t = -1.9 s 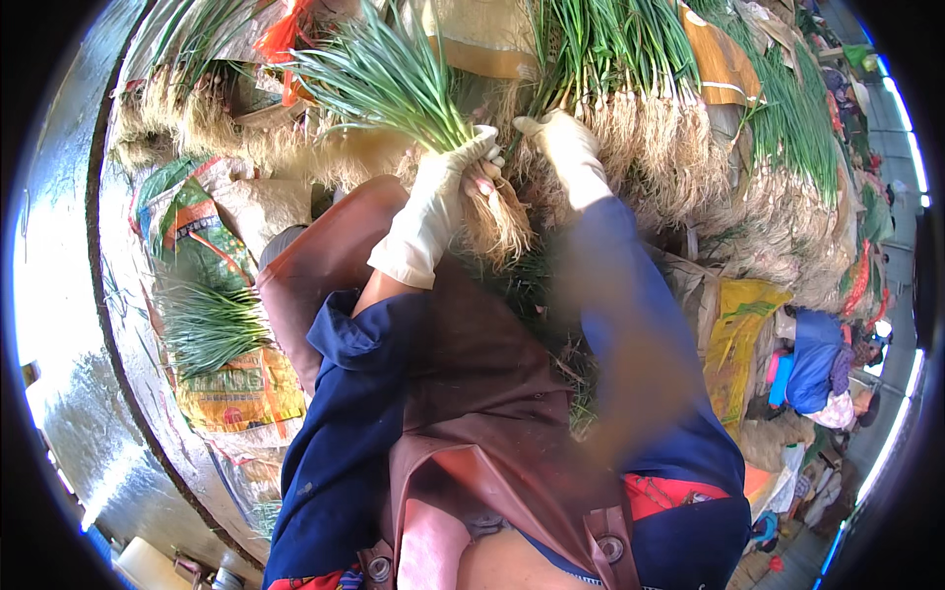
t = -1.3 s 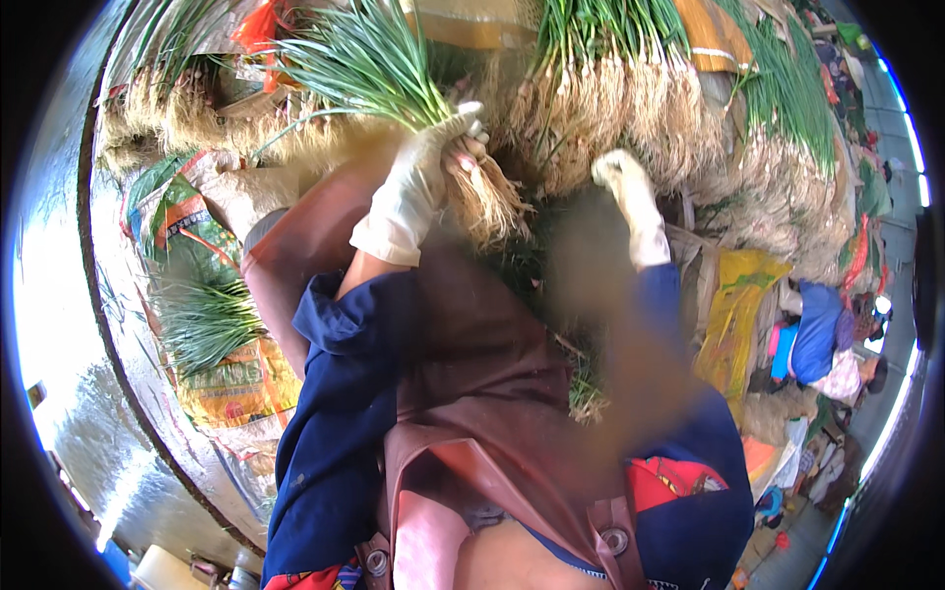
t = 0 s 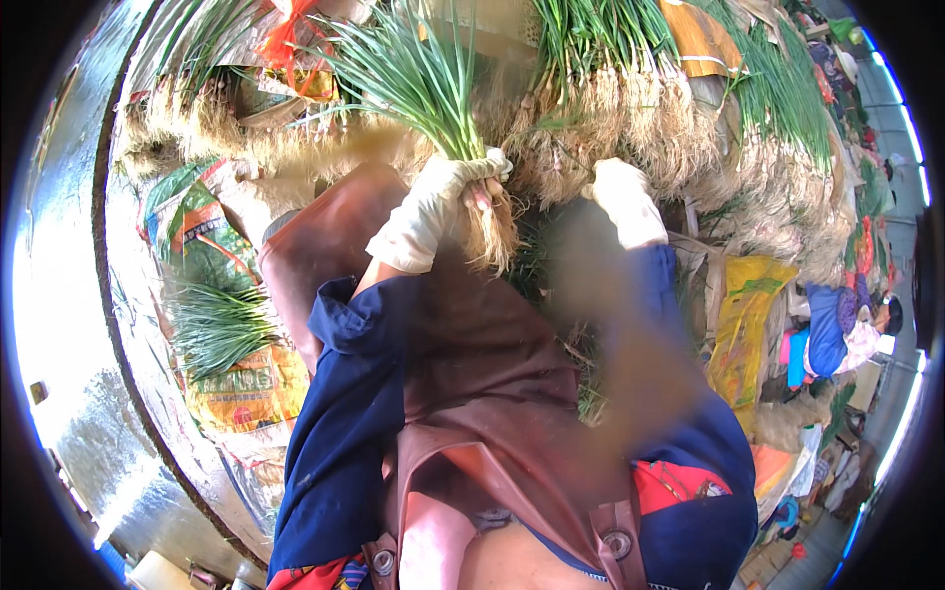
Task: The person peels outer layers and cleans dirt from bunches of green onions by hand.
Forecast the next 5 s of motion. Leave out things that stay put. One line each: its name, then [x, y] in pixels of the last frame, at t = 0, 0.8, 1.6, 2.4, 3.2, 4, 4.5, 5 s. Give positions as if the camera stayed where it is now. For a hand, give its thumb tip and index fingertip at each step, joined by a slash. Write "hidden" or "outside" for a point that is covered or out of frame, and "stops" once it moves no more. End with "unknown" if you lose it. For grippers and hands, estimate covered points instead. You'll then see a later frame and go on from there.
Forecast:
single green onion: hidden [539, 91] [522, 100] hidden hidden hidden hidden hidden
single green onion: hidden hidden hidden [550, 84] [523, 98] [531, 106] [524, 119] [520, 121]
left hand: [497, 161]/[502, 164] [497, 161]/[500, 165] [486, 159]/[498, 153] [480, 135]/[496, 115] [498, 153]/[495, 158] [502, 162]/[499, 156] [497, 169]/[495, 154] [495, 161]/[496, 158]
right hand: [587, 173]/[590, 165] [526, 108]/[539, 117] [523, 103]/[500, 113] [532, 123]/[550, 132] [521, 107]/[526, 118] [533, 106]/[550, 112] [513, 159]/[523, 152] [565, 174]/[571, 168]

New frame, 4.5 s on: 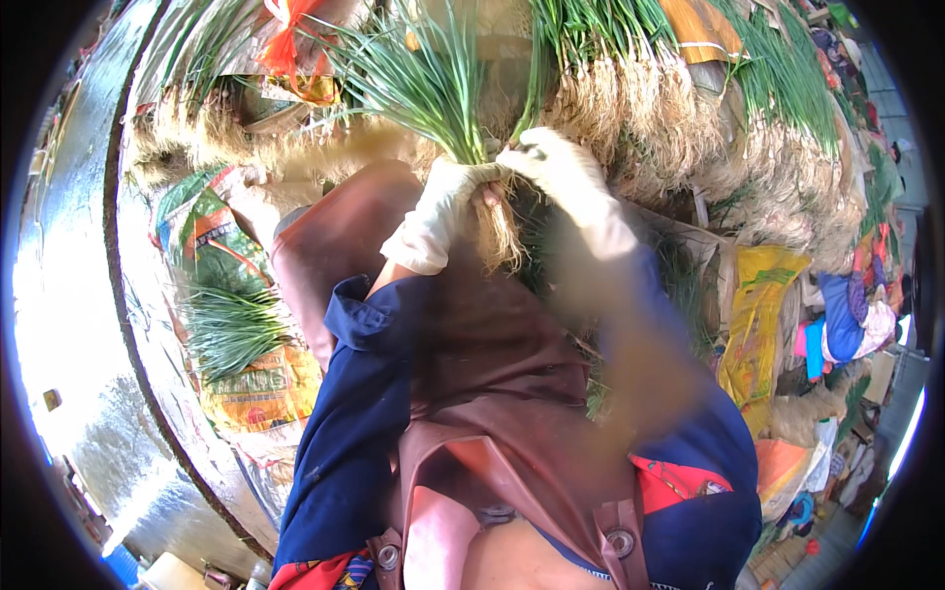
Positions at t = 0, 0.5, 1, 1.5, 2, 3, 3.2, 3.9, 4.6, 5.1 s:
single green onion: hidden hidden hidden [563, 72] [514, 85] [523, 101] hidden hidden hidden hidden
single green onion: hidden hidden hidden hidden hidden hidden [555, 83] [535, 106] [526, 112] [509, 118]
left hand: [502, 166]/[499, 151] [499, 158]/[500, 155] [468, 139]/[483, 129] [488, 136]/[503, 128] [496, 146]/[513, 143] [495, 142]/[515, 141] [477, 138]/[498, 132] [507, 156]/[518, 152] [495, 159]/[508, 162] [483, 150]/[496, 149]
right hand: [517, 155]/[527, 149] [569, 169]/[576, 162] [539, 111]/[525, 111] [561, 121]/[569, 121] [510, 93]/[504, 106] [519, 148]/[507, 150] [549, 120]/[541, 118] [529, 129]/[523, 120] [612, 213]/[618, 192] [507, 169]/[508, 153]

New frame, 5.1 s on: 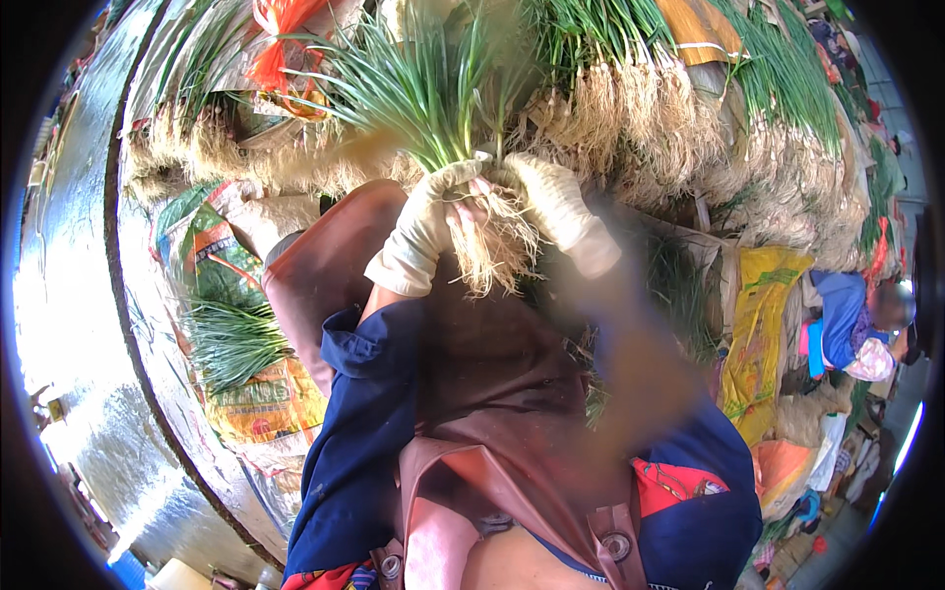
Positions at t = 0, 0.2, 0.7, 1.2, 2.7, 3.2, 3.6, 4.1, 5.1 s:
bunch of green onions: [447, 147] [456, 148] [440, 140] [442, 142] [452, 163] [467, 159] [466, 157] [465, 157] [473, 161]
single green onion: hidden hidden [536, 89] hidden [498, 139] [522, 122] [518, 130] [514, 134] hidden
left hand: [473, 165]/[487, 163] [471, 161]/[491, 152] [464, 151]/[480, 135] [470, 155]/[482, 138] [477, 183]/[501, 178] [491, 189]/[506, 187] [493, 183]/[508, 182] [496, 186]/[509, 184] [500, 194]/[515, 190]
right hand: [500, 182]/[500, 166] [519, 172]/[512, 162] [532, 107]/[529, 109] [561, 129]/[561, 134] [561, 208]/[572, 190] [513, 122]/[529, 70] [553, 110]/[553, 111] [509, 111]/[505, 93] [507, 140]/[505, 123]

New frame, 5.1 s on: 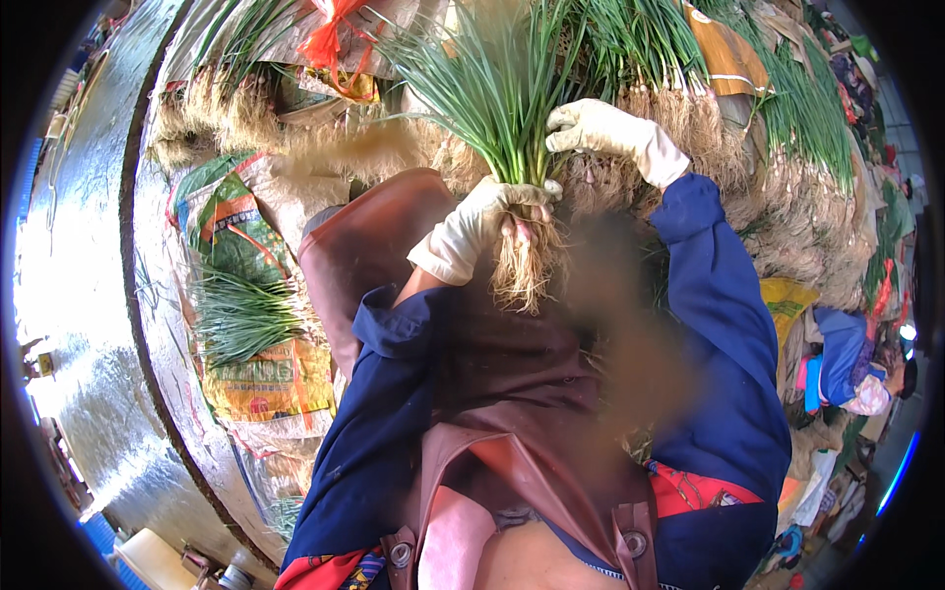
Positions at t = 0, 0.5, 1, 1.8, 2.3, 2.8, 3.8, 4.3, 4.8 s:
bunch of green onions: [515, 159] [509, 149] [469, 128] [510, 148] [504, 151] [507, 148] [486, 129] [494, 129] [487, 136]
left hand: [540, 194]/[553, 191] [530, 173]/[545, 172] [481, 148]/[496, 115] [542, 173]/[551, 172] [532, 181]/[541, 174] [530, 175]/[544, 168] [507, 154]/[519, 131] [517, 149]/[530, 125] [513, 152]/[527, 132]
right hand: [550, 144]/[547, 128] [592, 112]/[586, 116] [653, 242]/[663, 227] [549, 150]/[558, 146] [570, 126]/[584, 137] [644, 112]/[643, 126] [631, 91]/[650, 77] [676, 92]/[677, 87] [616, 83]/[621, 87]

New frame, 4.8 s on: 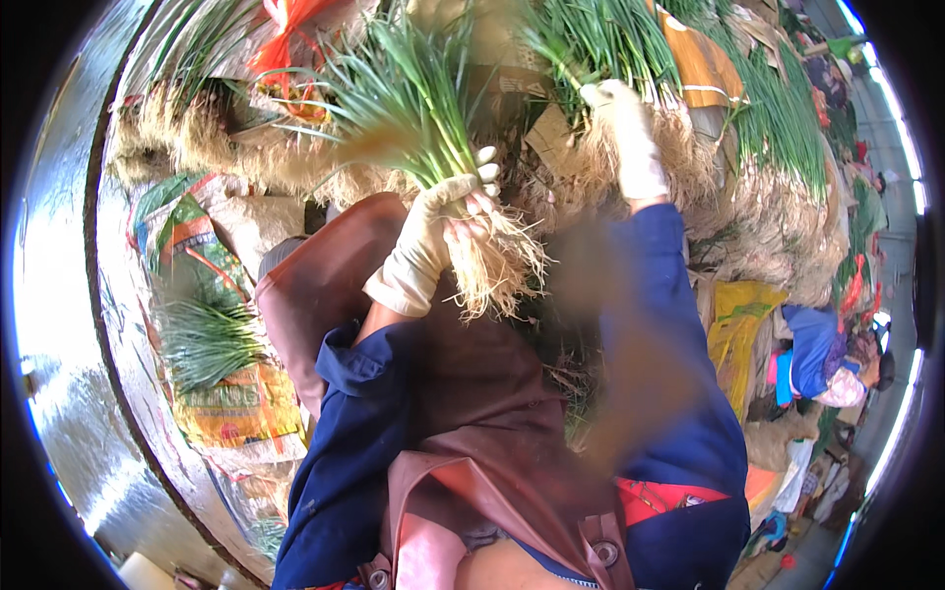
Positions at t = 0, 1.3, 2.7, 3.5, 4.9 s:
bunch of green onions: [444, 159] [448, 153] [473, 192] [410, 200] [465, 186]
leafy weed sprig: hidden [600, 92] [590, 181] hidden hidden
left hand: [472, 177]/[487, 153] [474, 172]/[490, 150] [499, 228]/[517, 214] [460, 224]/[482, 200] [482, 211]/[493, 216]
right hand: [585, 95]/[590, 99] [600, 102]/[586, 94] [585, 204]/[581, 193] [579, 187]/[548, 163] [520, 192]/[511, 193]

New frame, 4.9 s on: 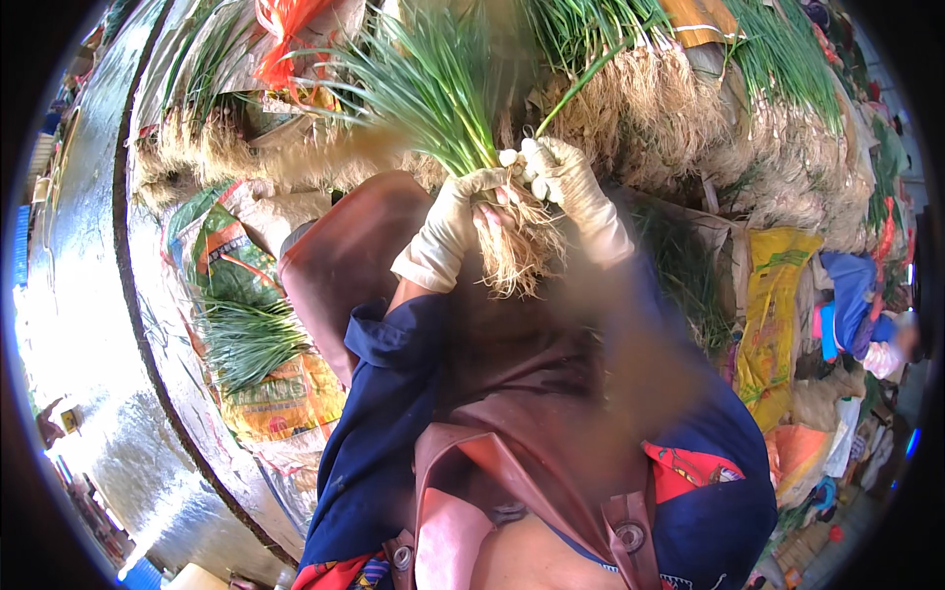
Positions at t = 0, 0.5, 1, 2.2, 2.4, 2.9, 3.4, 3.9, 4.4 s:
bunch of green onions: [471, 150] [470, 151] [420, 144] [465, 148] [475, 149] [460, 143] [449, 142] stops
left hand: [490, 171]/[502, 175] [485, 175]/[510, 161] [452, 160]/[472, 139] [491, 169]/[506, 157] [500, 172]/[515, 166] [482, 171]/[496, 163] [474, 161]/[487, 138] [463, 162]/[471, 133] [467, 161]/[480, 133]
right hand: [524, 148]/[517, 151] [520, 178]/[528, 177] [573, 231]/[581, 228] [590, 162]/[599, 150] [528, 104]/[521, 72] [505, 117]/[510, 131] [591, 59]/[600, 71] [544, 102]/[551, 102] [611, 193]/[614, 192]

